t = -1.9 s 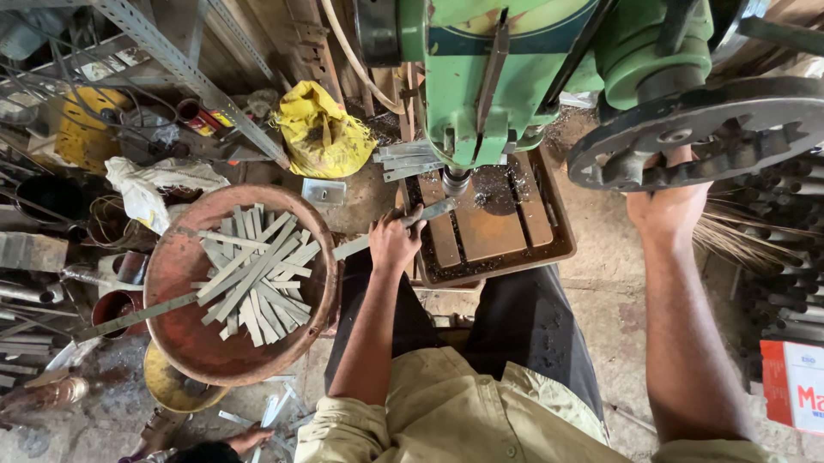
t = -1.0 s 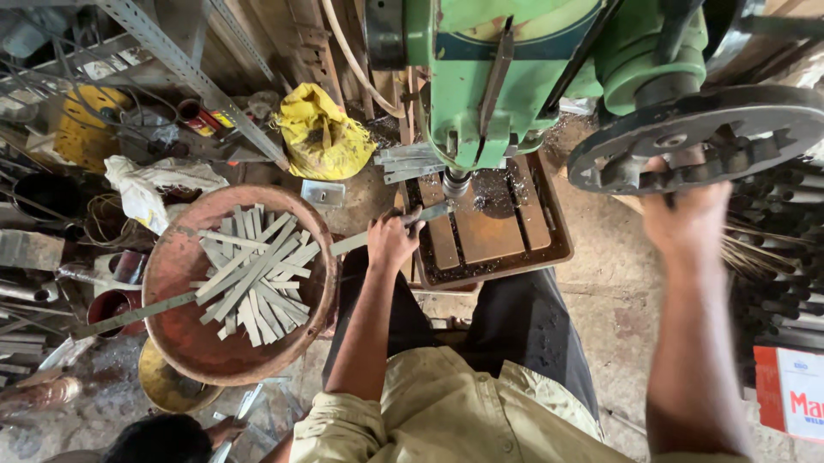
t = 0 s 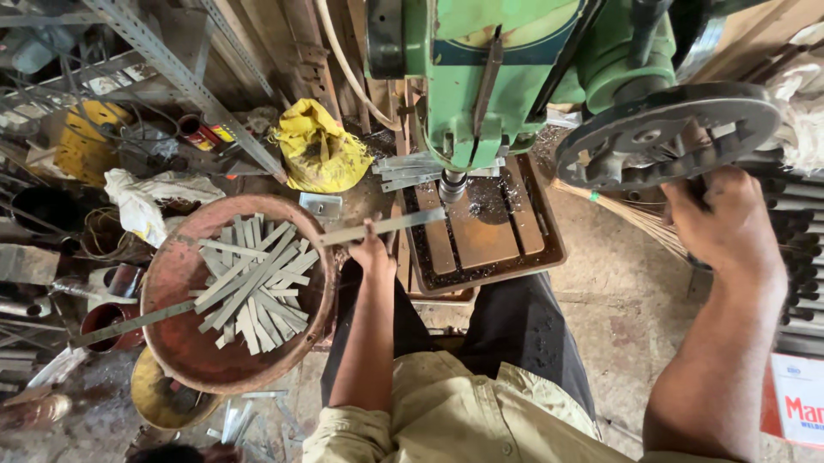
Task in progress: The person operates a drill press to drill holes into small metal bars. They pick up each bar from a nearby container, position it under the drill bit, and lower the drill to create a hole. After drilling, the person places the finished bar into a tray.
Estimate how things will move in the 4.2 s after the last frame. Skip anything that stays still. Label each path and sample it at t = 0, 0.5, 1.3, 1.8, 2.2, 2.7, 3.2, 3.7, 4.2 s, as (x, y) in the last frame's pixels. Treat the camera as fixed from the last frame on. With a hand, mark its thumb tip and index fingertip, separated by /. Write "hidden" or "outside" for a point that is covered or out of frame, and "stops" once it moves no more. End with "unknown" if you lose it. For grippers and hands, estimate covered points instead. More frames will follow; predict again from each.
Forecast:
black drill press handwheel: (667, 136) (668, 138) (682, 141) (675, 140) (662, 148) (649, 159) (643, 155) (640, 147) (629, 140)
left hand: (367, 222)/(356, 219) (371, 225)/(355, 228) (374, 226)/(361, 230) (376, 233)/(368, 240) (402, 221)/(387, 215) (413, 228)/(399, 227) (407, 222)/(395, 215) stops
right hand: (669, 180)/(671, 173) (664, 183)/(675, 187) (658, 182)/(647, 173) (640, 159)/(639, 150) (639, 154)/(639, 144) (644, 157)/(667, 112) (646, 159)/(648, 145) (647, 150)/(654, 131) (640, 145)/(644, 129)

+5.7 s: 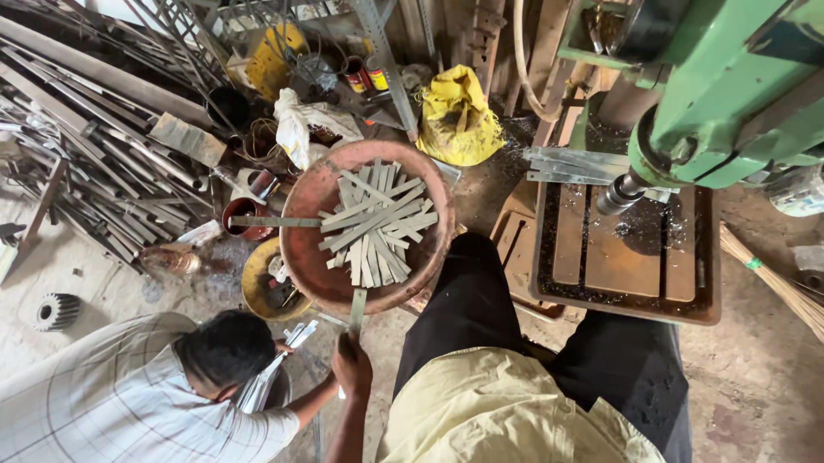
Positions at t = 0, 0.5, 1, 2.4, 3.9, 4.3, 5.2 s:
flat metal bar: (376, 225) (376, 225) (381, 212) (514, 229) stops
left hand: (352, 334)/(354, 337) (341, 356)/(331, 352) (386, 226)/(374, 206) (541, 232)/(546, 223) (534, 236)/(550, 223) (533, 238)/(549, 224) (541, 233)/(552, 219)

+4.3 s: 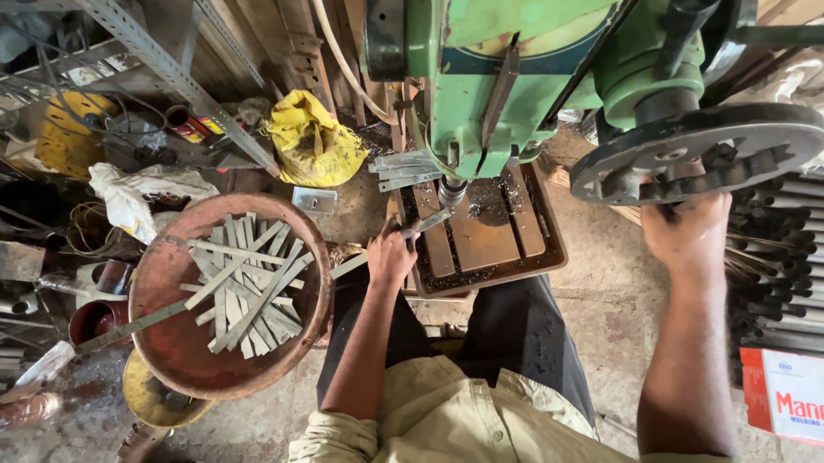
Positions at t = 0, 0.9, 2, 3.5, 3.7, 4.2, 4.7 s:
black drill press handwheel: (698, 154) (701, 158) (667, 164) (664, 153) stops
flat metal bar: (390, 243) (390, 245) (391, 244) (389, 239) (389, 239) (343, 218) (382, 228)
left hand: (410, 244)/(419, 225) (414, 237)/(419, 221) (415, 234)/(394, 228) (406, 230)/(387, 234) (408, 230)/(390, 235) (340, 224)/(321, 222) (385, 230)/(357, 225)
right hand: (645, 183)/(658, 170) (644, 170)/(647, 156) (659, 164)/(668, 146) (649, 160)/(647, 143) (653, 165)/(651, 161) (673, 196)/(680, 188) (669, 192)/(684, 161)

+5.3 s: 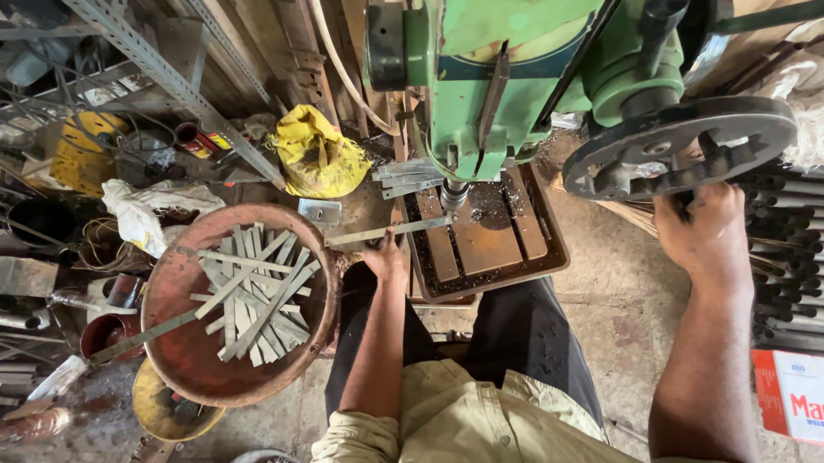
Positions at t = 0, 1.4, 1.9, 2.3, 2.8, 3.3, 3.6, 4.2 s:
black drill press handwheel: (678, 148) (680, 152) (679, 153) (681, 148) (677, 147) (671, 154) (648, 137) (668, 140)
flat metal bar: (389, 231) (389, 230) (388, 232) (389, 230) (389, 229) (385, 229) (385, 235) (158, 417)
left hand: (388, 232)/(363, 228) (414, 226)/(396, 231) (416, 225)/(392, 234) (418, 222)/(394, 233) (418, 219)/(392, 230) (414, 221)/(393, 228) (400, 228)/(392, 234) (210, 367)/(212, 357)
right hand: (661, 188)/(667, 176) (637, 167)/(641, 153) (642, 164)/(639, 151) (641, 165)/(637, 149) (643, 166)/(638, 153) (659, 187)/(661, 162) (667, 179)/(679, 189) (653, 190)/(659, 203)

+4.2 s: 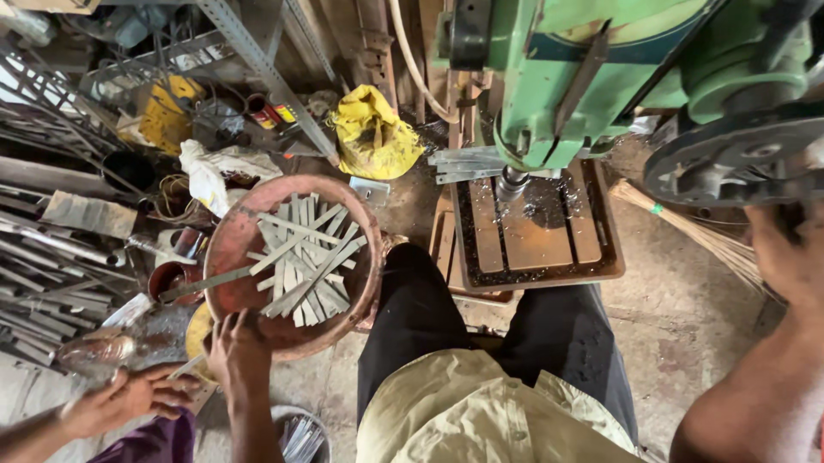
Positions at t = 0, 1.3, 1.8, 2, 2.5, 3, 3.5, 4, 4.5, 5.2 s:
black drill press handwheel: (762, 154) (772, 157) (780, 153) (772, 165) (749, 165) (765, 170) (767, 171) (764, 170) stops
flat metal bar: (317, 278) (322, 272) (429, 244) (439, 268) (439, 232) stops
left hand: (255, 319)/(258, 310) (334, 275)/(324, 263) (443, 242)/(436, 239) (461, 259)/(450, 248) (464, 222)/(446, 222) (465, 224)/(438, 227) (465, 221)/(444, 224) (463, 223)/(449, 220) (474, 188)/(473, 146) (464, 189)/(469, 156)
right hand: (735, 208)/(739, 223) (739, 201)/(745, 203) (743, 202)/(755, 177) (747, 208)/(774, 159) (736, 214)/(748, 199) (739, 213)/(749, 194) (726, 194)/(732, 182) (724, 184)/(734, 178) (726, 182)/(743, 168) (725, 177)/(746, 158)

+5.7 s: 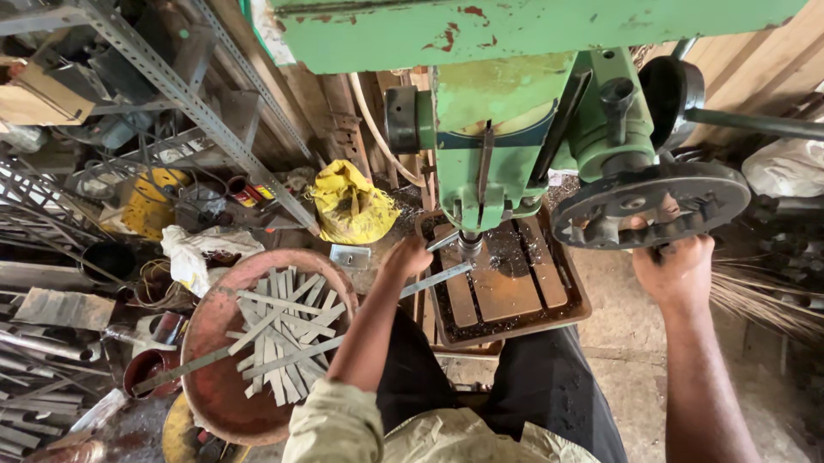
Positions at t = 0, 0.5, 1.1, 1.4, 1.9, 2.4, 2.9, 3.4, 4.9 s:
black drill press handwheel: (650, 205) (651, 201) (642, 205) (646, 203) (658, 200) (654, 195) (687, 188) (659, 211) hidden
bundle of flat metal bars: (431, 247) (415, 238) (435, 242) (431, 236) (226, 357) outside outside outside (234, 421)
left hand: (421, 258)/(421, 260) (401, 259)/(402, 250) (442, 251)/(430, 225) (425, 252)/(420, 236) (270, 349)/(278, 350) outside (156, 438)/(163, 442) (195, 439)/(203, 434) (262, 443)/(238, 431)
right hand: (636, 222)/(653, 196) (630, 223)/(654, 189) (627, 222)/(646, 197) (630, 223)/(648, 195) (630, 221)/(642, 211) (634, 231)/(646, 218) (653, 240)/(679, 227) (646, 241)/(654, 229) unknown

